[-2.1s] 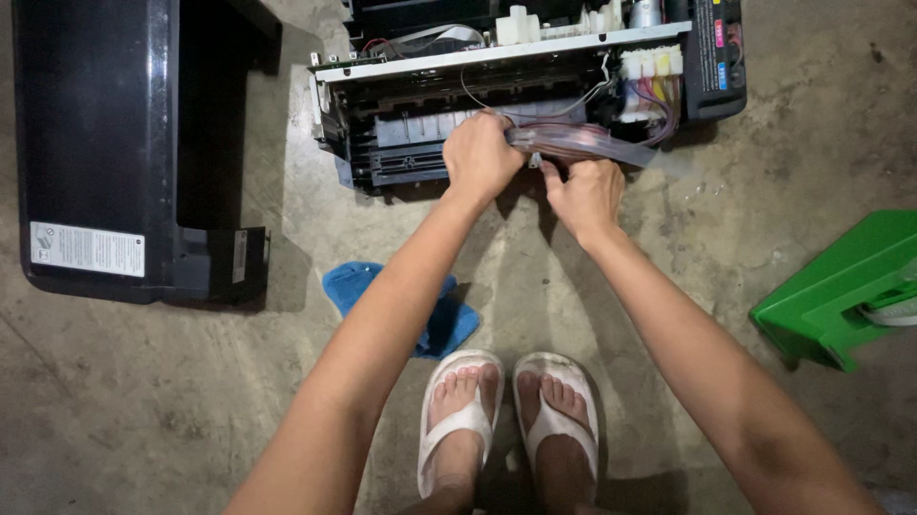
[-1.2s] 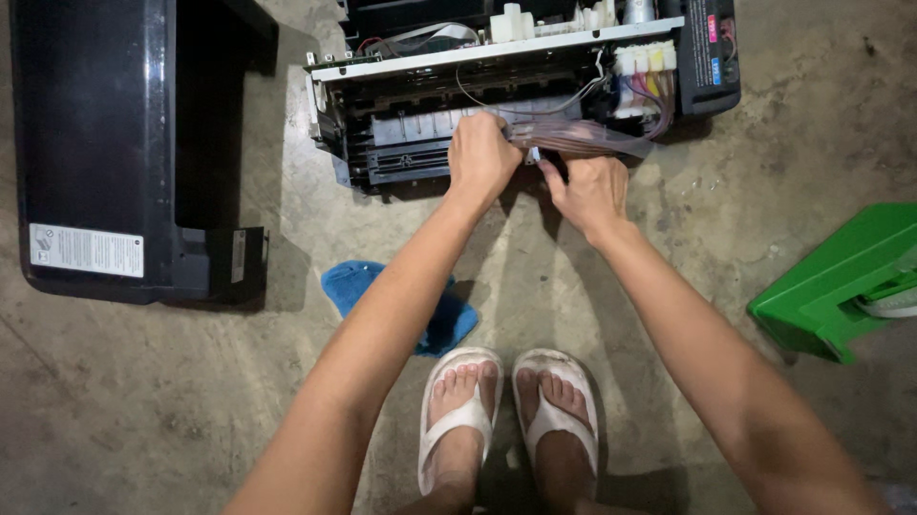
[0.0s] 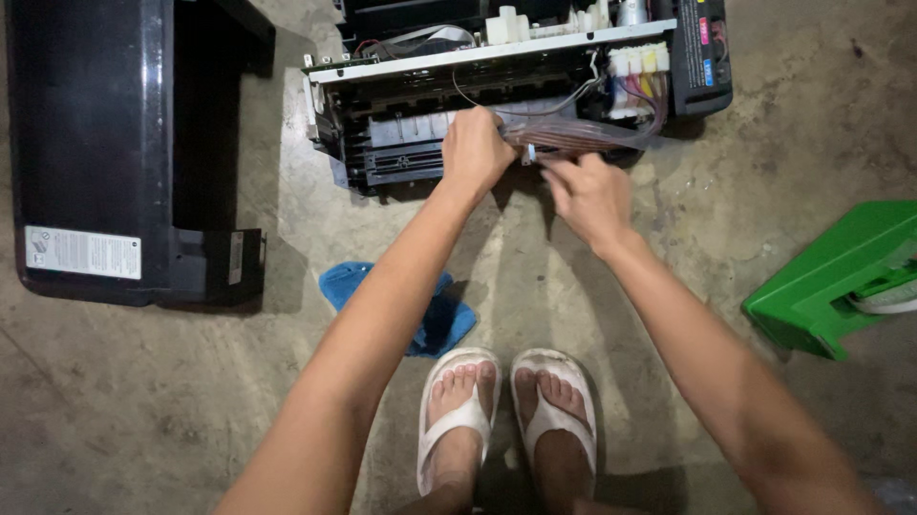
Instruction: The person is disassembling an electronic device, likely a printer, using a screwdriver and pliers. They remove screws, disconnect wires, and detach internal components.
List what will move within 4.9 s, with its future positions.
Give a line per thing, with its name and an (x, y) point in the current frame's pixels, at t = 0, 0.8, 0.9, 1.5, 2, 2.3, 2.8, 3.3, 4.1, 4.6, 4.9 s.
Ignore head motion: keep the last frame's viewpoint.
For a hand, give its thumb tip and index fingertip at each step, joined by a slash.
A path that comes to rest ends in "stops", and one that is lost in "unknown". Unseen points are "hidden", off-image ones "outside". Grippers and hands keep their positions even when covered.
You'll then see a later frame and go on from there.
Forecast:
yellow-handled screwdriver: hidden hidden hidden hidden hidden hidden hidden (574, 194) (565, 154) stops
right hand: (549, 177)/(548, 166) (555, 206)/(552, 201) (557, 215)/(552, 204) (532, 172)/(538, 164) (535, 165)/(535, 152) (533, 165)/(535, 149) (531, 166)/(535, 157) (575, 206)/(572, 168) (576, 151)/(585, 127) (571, 149)/(581, 127) (576, 148)/(579, 118)

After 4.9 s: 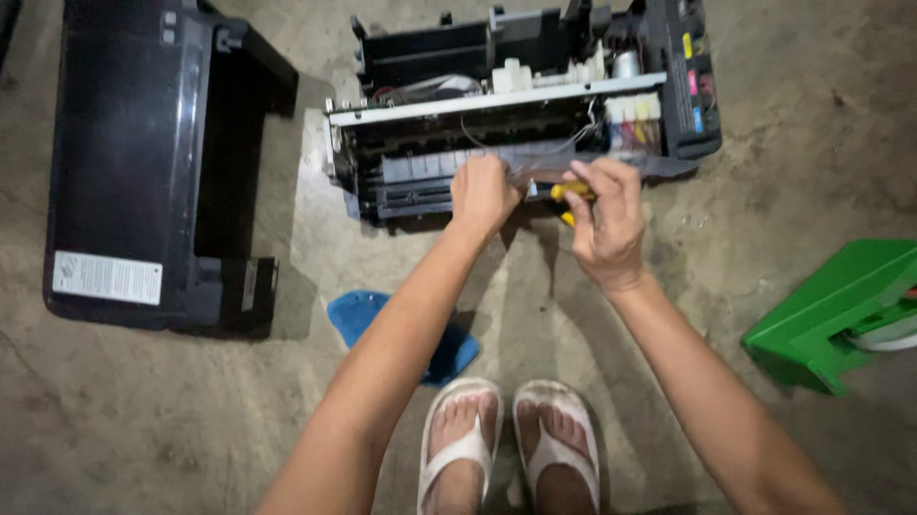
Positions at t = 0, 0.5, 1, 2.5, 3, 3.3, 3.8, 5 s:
ink tube bundle with clear plastic strip: (552, 169) (542, 166) (539, 165) (538, 162) (536, 162) (536, 162) (535, 162) (516, 170)
right hand: (576, 191)/(579, 164) (568, 190)/(569, 153) (555, 184)/(564, 143) (574, 190)/(565, 156) (570, 186)/(565, 154) (570, 187)/(562, 156) (569, 186)/(561, 154) (536, 198)/(538, 167)

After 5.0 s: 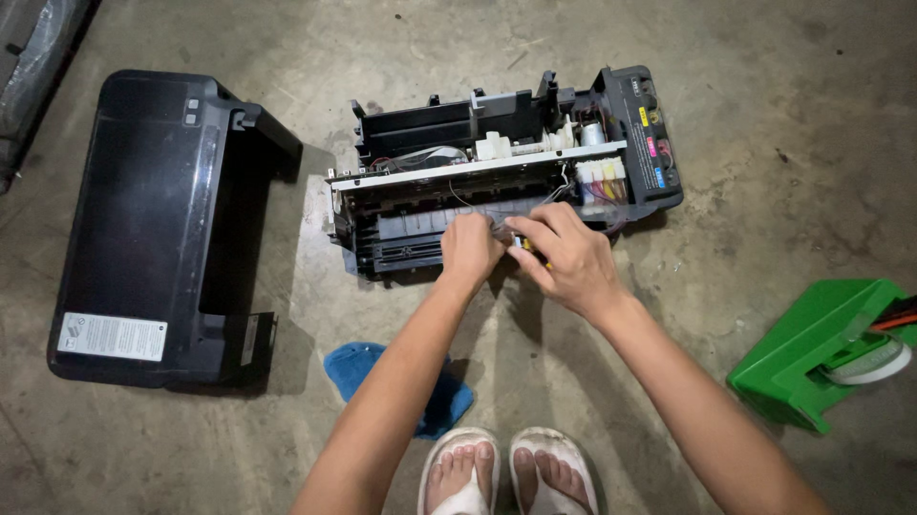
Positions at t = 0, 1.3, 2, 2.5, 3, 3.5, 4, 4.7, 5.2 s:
right hand: (517, 250)/(517, 223) (524, 248)/(533, 233) (522, 243)/(534, 229) (539, 269)/(523, 257) (546, 262)/(534, 250) (550, 259)/(525, 238) (528, 249)/(530, 223) (534, 263)/(526, 241) (526, 252)/(547, 237)

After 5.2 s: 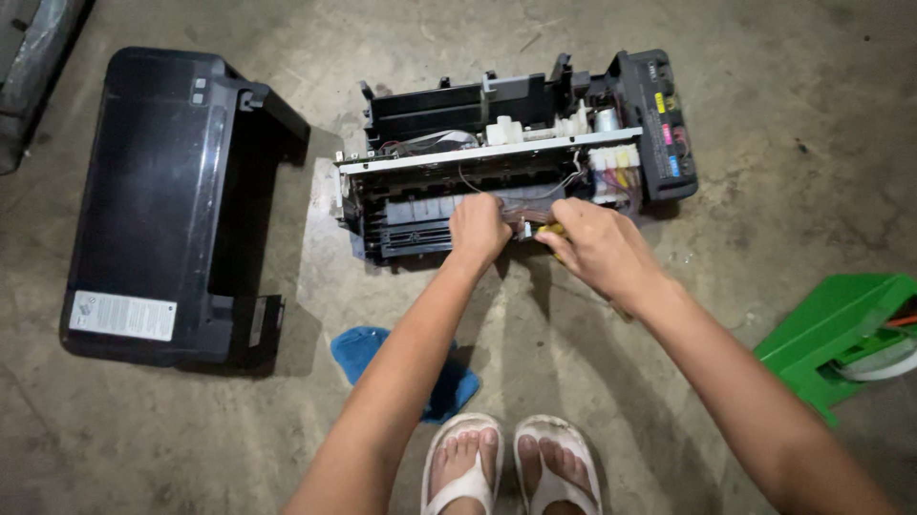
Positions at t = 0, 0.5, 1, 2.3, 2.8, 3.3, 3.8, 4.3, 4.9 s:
yellow-handled screwdriver: (547, 230) (541, 235) (544, 232) (538, 233) (545, 234) (646, 240) (641, 267) (631, 250) (585, 290)
ink tube bundle with clear plastic strip: (527, 212) (520, 207) (520, 211) (520, 221) (526, 218) (552, 222) stops
left hand: (506, 221)/(500, 212) (507, 223)/(500, 207) (509, 246)/(499, 210) (519, 246)/(511, 181) (516, 246)/(512, 191) (492, 230)/(498, 196) (491, 234)/(502, 196) (519, 253)/(518, 222) (513, 249)/(509, 217)
right hand: (540, 238)/(562, 223) (564, 249)/(531, 216) (565, 242)/(547, 218) (543, 242)/(552, 226) (560, 243)/(545, 219) (648, 230)/(678, 189) (639, 263)/(654, 229) (636, 238)/(656, 208) (595, 278)/(610, 261)

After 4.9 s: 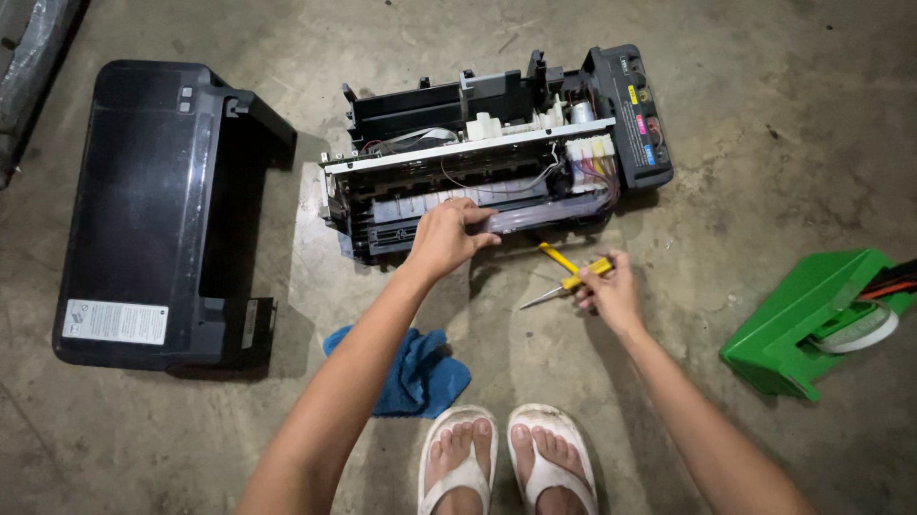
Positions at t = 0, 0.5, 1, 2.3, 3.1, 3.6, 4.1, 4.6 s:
yellow-handled screwdriver: (573, 282) (546, 286) stops
ink tube bundle with clear plastic strip: (542, 213) (545, 208) (548, 207) (569, 206) (549, 212) (542, 210) stops
left hand: (499, 243)/(493, 212) (503, 238)/(497, 209) (505, 239)/(496, 207) (539, 213)/(549, 203) (508, 215)/(515, 216) (511, 223)/(516, 210) (510, 223)/(518, 202) (512, 218)/(519, 196)
right hand: (584, 271)/(598, 254) (560, 278)/(569, 256) (607, 210)/(601, 214) (628, 186)/(631, 177) (578, 164)/(572, 144) (577, 154)/(571, 137) (576, 159)/(576, 140) (584, 158)/(574, 142)

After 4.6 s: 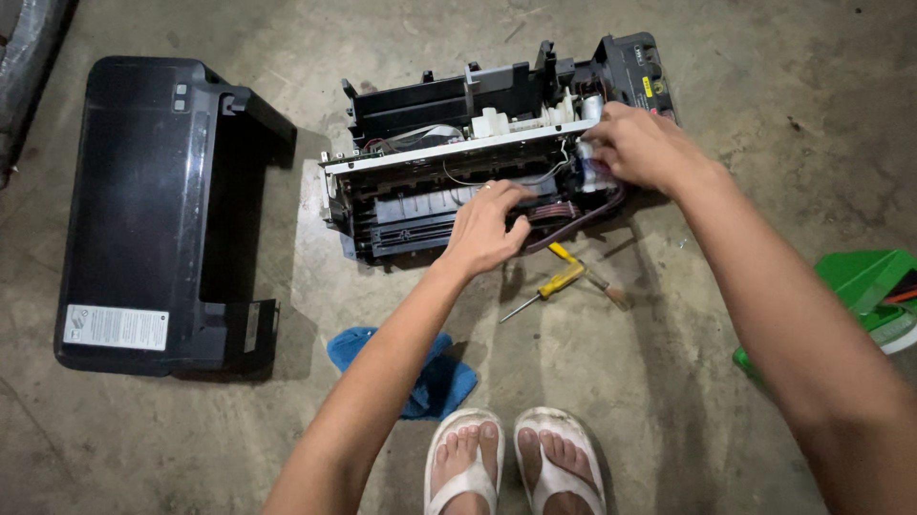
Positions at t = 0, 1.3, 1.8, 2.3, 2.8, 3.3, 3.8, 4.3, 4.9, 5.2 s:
ink tube bundle with clear plastic strip: (553, 217) (603, 210) stops
white ink damper with blue ink: (593, 163) (596, 163) (587, 184) (575, 223) (564, 205) (566, 195) (567, 195) (568, 191) stops
left hand: (523, 221)/(530, 197) (580, 198)/(587, 133) (594, 212)/(574, 163) (583, 251)/(556, 204) (570, 232)/(547, 189) (569, 223)/(551, 176) (569, 222)/(551, 175) (571, 219)/(552, 172) (570, 214)/(552, 168) (573, 208)/(555, 163)
right hand: (599, 156)/(588, 139) (604, 163)/(600, 136) (624, 172)/(611, 142) (611, 230)/(605, 214) (629, 165)/(617, 137) (610, 155)/(599, 138) (610, 164)/(606, 141) stops

